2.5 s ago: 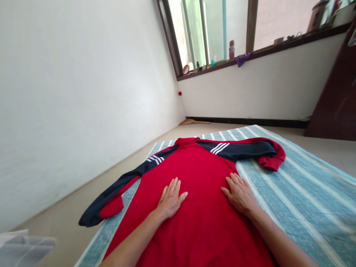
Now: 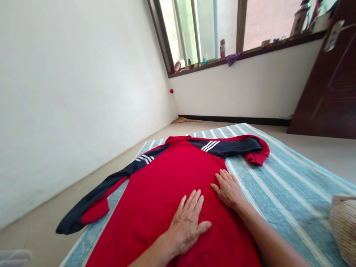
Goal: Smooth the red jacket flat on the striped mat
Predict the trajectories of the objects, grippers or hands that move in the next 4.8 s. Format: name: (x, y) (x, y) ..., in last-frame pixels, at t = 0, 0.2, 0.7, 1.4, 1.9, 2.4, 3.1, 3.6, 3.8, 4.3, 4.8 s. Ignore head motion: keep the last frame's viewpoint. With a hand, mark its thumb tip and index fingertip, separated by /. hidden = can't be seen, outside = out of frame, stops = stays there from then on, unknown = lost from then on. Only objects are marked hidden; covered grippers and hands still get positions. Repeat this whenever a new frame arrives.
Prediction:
red jacket with navy sleeves: (184, 188) (183, 189) (179, 197) (182, 207) (184, 210) (184, 210) (182, 211) stops
right hand: (213, 184)/(215, 175) (213, 184)/(215, 175) (215, 187)/(217, 178) (217, 189)/(220, 180) stops

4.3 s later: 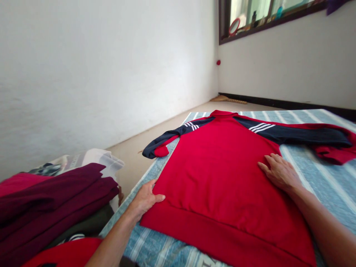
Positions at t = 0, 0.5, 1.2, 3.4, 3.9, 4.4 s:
red jacket with navy sleeves: (222, 168) (222, 169) (219, 168) (217, 160) stops
left hand: (167, 196)/(167, 181) (168, 193)/(164, 181) (164, 194)/(160, 181) (158, 185)/(158, 183) unknown

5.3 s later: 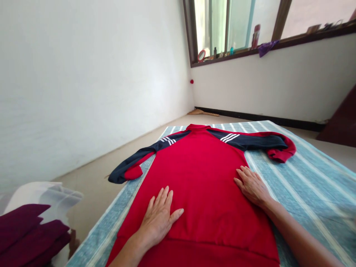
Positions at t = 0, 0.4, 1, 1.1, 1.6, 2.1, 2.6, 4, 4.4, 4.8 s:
red jacket with navy sleeves: (197, 179) (198, 180) (202, 183) (202, 183) (203, 184) (203, 184) (203, 185) (198, 178) (197, 174) (196, 172)
left hand: (182, 208)/(174, 191) (192, 205)/(184, 187) (201, 210)/(190, 190) (207, 210)/(195, 189) (231, 216)/(217, 193) (252, 215)/(235, 190) (181, 192)/(167, 182) (176, 180)/(167, 170) stops
right hand: (236, 178)/(236, 171) (236, 178)/(237, 171) (237, 180)/(238, 172) (237, 181)/(238, 173) (238, 183)/(239, 174) (240, 186)/(238, 177) (239, 183)/(239, 174) (235, 180)/(235, 173) (234, 178)/(234, 170) (234, 177)/(233, 169)

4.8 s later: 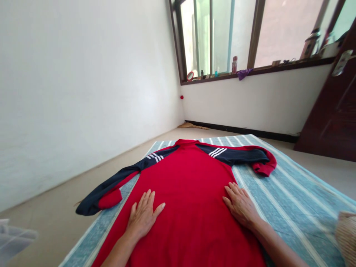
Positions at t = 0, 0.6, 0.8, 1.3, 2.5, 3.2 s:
left hand: (162, 204)/(153, 193) (161, 204)/(152, 192) (162, 201)/(152, 189) (164, 200)/(154, 190) (176, 192)/(166, 184) (208, 189)/(198, 178)

